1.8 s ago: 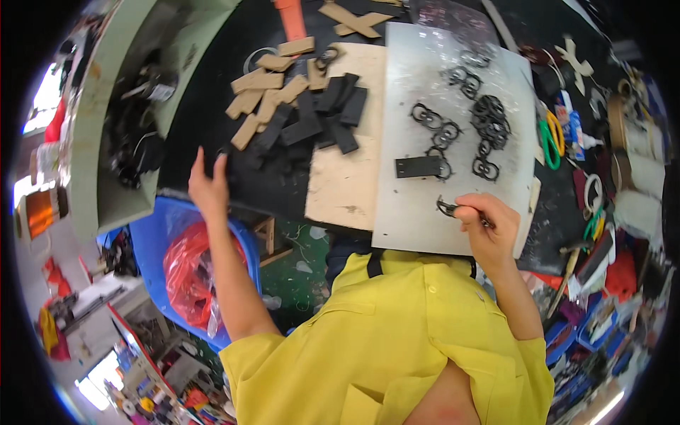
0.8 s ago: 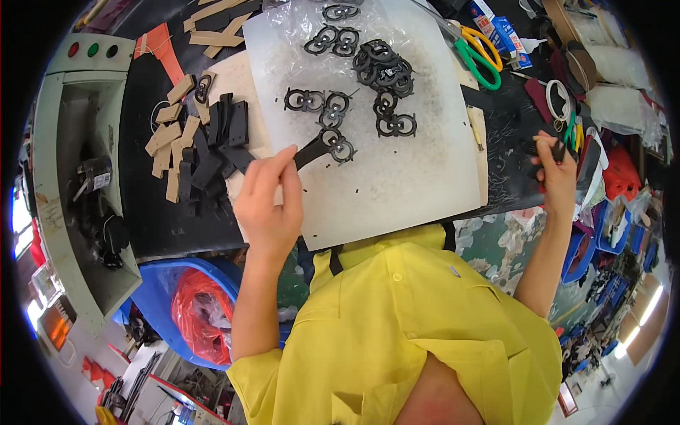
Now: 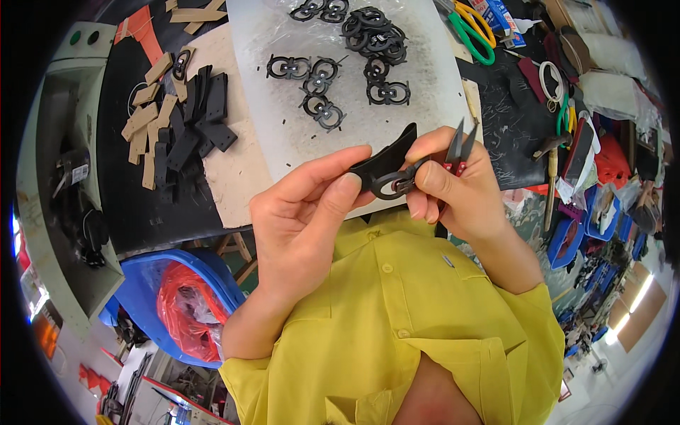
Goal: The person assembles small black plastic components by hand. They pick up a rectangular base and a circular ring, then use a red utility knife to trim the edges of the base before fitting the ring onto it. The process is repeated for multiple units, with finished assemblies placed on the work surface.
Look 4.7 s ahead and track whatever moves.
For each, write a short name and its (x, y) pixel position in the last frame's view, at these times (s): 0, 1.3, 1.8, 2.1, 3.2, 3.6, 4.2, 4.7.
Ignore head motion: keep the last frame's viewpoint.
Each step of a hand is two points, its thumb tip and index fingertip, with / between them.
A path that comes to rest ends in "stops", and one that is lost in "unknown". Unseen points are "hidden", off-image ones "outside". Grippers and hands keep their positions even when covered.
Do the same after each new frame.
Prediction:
red-handled thread snips: (457, 157) (441, 194) (429, 174) (422, 151) (418, 173) (401, 189) (394, 199) (404, 200)
black rectangular base: (382, 159) (374, 184) (369, 178) (365, 164) (357, 203) (343, 212) (330, 189) (363, 188)
black double-ring buckle: (398, 183) (382, 195) (375, 181) (363, 160) hidden hidden hidden (368, 181)
left hand: (351, 177)/(358, 149) (350, 184)/(366, 179) (370, 199)/(362, 154) (356, 166)/(348, 129) (356, 193)/(357, 183) (346, 200)/(343, 196) (331, 182)/(329, 172) (351, 185)/(349, 178)
right hand: (414, 169)/(402, 158) (391, 192)/(402, 183) (383, 180)/(389, 182) (376, 151)/(380, 160) (379, 174)/(377, 162) (403, 192)/(387, 178) (386, 203)/(377, 185) (380, 220)/(375, 197)

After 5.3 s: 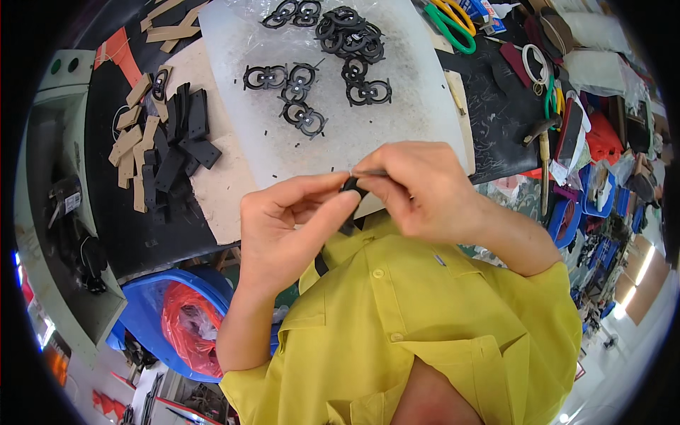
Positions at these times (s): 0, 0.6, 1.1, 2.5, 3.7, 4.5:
red-handled thread snips: (385, 176) (408, 138) (403, 185) (399, 157) (440, 118) (406, 206)
black rectangular base: (350, 202) (340, 198) (343, 209) (343, 165) (510, 78) (510, 78)
black double-ring buckle: (369, 93) (369, 93) (369, 93) (369, 93) (386, 104) (338, 174)
left hand: (343, 202)/(339, 166) (337, 194)/(337, 178) (337, 199)/(337, 186) (341, 182)/(335, 147) (371, 100)/(377, 92) (337, 173)/(331, 154)
right hand: (371, 178)/(373, 170) (389, 161)/(381, 138) (409, 188)/(386, 180) (362, 171)/(364, 152) (416, 110)/(414, 87) (371, 191)/(374, 164)

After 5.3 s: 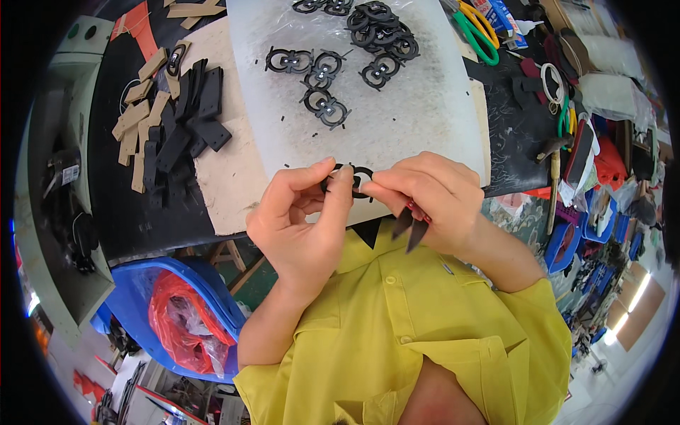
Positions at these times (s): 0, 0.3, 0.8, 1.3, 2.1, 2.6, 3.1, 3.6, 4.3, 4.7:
red-handled thread snips: (414, 219) (417, 225) (436, 174) (409, 160) (409, 179) (412, 198) (413, 210) (409, 176) (410, 237) (419, 182)
black double-ring buckle: (348, 182) (347, 186) (375, 142) (349, 164) (346, 191) (355, 205) (356, 206) (355, 195) hidden hidden
black rectangular base: hidden (168, 153) (161, 157) (297, 161) (327, 177) (343, 194) (354, 196) (355, 190) (352, 200) (352, 216)
black rectangular base: hidden hidden hidden (314, 163) (330, 159) (332, 106) stops
left hand: (338, 175)/(326, 167) (335, 180)/(323, 170) (173, 159)/(156, 148) (296, 162)/(279, 143) (302, 189)/(314, 169) (322, 186)/(337, 176) (332, 198)/(337, 188) (350, 207)/(332, 158) (327, 190)/(332, 172) (350, 212)/(348, 196)
right hand: (374, 190)/(382, 175) (379, 200)/(374, 180) (391, 156)/(388, 141) (358, 167)/(353, 161) (358, 207)/(357, 190) (363, 209)/(366, 194) (360, 205)/(375, 196) (366, 200)/(370, 188) (375, 214)/(379, 192) (370, 193)/(372, 190)

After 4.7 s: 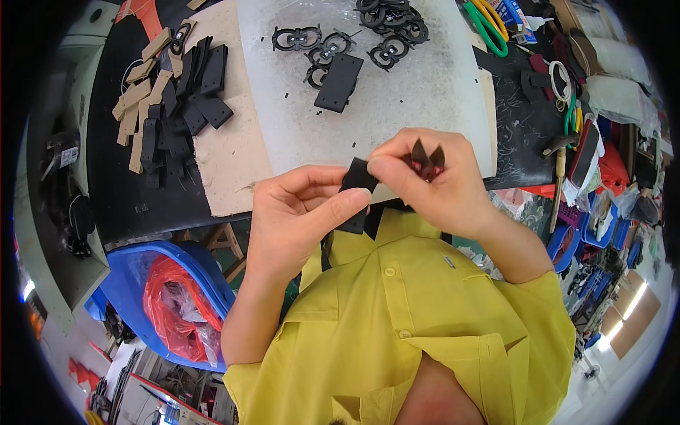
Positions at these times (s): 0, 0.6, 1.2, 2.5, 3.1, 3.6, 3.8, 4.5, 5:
red-handled thread snips: (426, 165) (413, 186) (414, 188) (425, 174) (423, 175) (425, 140) (397, 177) (437, 172) (431, 132)
black double-ring buckle: hidden hidden (363, 194) (355, 161) hidden hidden hidden (374, 150) hidden
black rectangular base: (356, 194) (349, 214) (348, 209) (362, 167) (352, 179) (342, 151) (356, 148) (372, 155) (539, 87)
left hand: (353, 193)/(351, 177) (351, 203)/(345, 197) (350, 200)/(341, 192) (351, 185)/(348, 148) (341, 180)/(343, 163) (331, 162)/(327, 141) (334, 159)/(336, 130) (349, 176)/(344, 138) (316, 84)/(304, 74)
right hand: (375, 173)/(377, 171) (414, 192)/(390, 180) (414, 200)/(397, 182) (395, 149)/(400, 146) (412, 190)/(406, 157) (413, 169)/(415, 140) (396, 187)/(394, 166) (405, 188)/(415, 169) (535, 98)/(539, 83)

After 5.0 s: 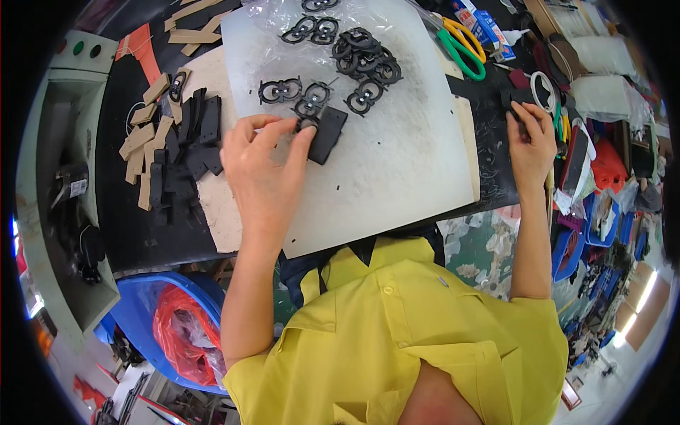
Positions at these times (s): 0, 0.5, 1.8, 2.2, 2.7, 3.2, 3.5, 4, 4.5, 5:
red-handled thread snips: (405, 172) (395, 134) (406, 189) (392, 242) (423, 208) (417, 197) (416, 188) (405, 224) (404, 206) (402, 193)
black rectangular base: (325, 135) (325, 135) (325, 135) (325, 135) (325, 135) (354, 176) (357, 182) (347, 207) (350, 212) (342, 204)
black double-ring buckle: (305, 126) (307, 138) (333, 199) (330, 207) (378, 183) (360, 207) (363, 199) (356, 224) (353, 223) (345, 211)
left hand: (302, 133)/(291, 124) (297, 142)/(279, 120) (330, 197)/(315, 188) (323, 206)/(309, 197) (291, 170)/(286, 148) (320, 192)/(328, 170) (325, 207)/(331, 184) (329, 212)/(331, 192) (343, 232)/(338, 206) (343, 228)/(324, 179)
right hand: (514, 117)/(517, 103) (359, 141)/(353, 123) (357, 206)/(365, 184) (365, 222)/(360, 203) (391, 196)/(386, 182) (372, 213)/(381, 208) (377, 203)/(376, 201) (365, 227)/(365, 213) (358, 225)/(365, 198) (354, 221)/(366, 207)

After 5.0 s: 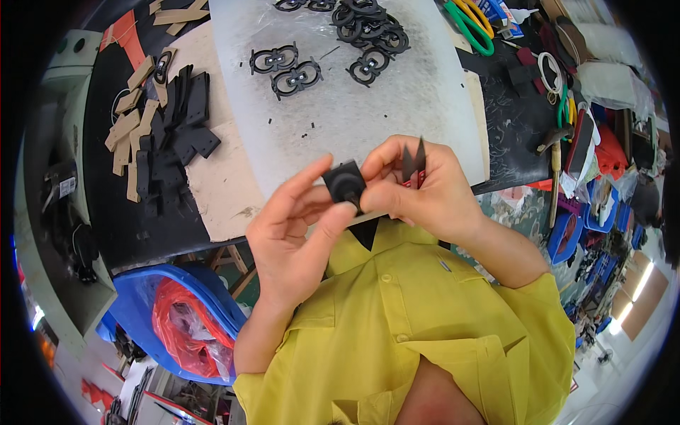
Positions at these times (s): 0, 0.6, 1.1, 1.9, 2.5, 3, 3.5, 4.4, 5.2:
red-handled thread snips: (413, 171) (421, 163) (417, 171) (407, 175) (393, 210) (376, 217) (398, 178) (401, 146) (392, 184)
black rectangular base: (345, 185) (353, 156) (361, 214) (328, 222) (347, 238) (326, 202) (340, 191) (331, 193) (339, 190)
black double-ring buckle: (348, 192) (353, 161) hidden hidden hidden hidden hidden (336, 180) (337, 176)
left hand: (347, 212)/(324, 157) (321, 161)/(310, 133) (352, 209)/(347, 184) (332, 209)/(324, 207) (351, 230)/(341, 224) (326, 192)/(318, 185) (337, 187)/(324, 189) (316, 198)/(322, 185) (319, 208)/(328, 189)
right hand: (359, 203)/(372, 187) (364, 185)/(379, 176) (371, 183)/(378, 191) (393, 203)/(377, 156) (398, 210)/(394, 200) (372, 233)/(363, 221) (371, 205)/(377, 198) (389, 177)/(370, 143) (401, 196)/(398, 179)

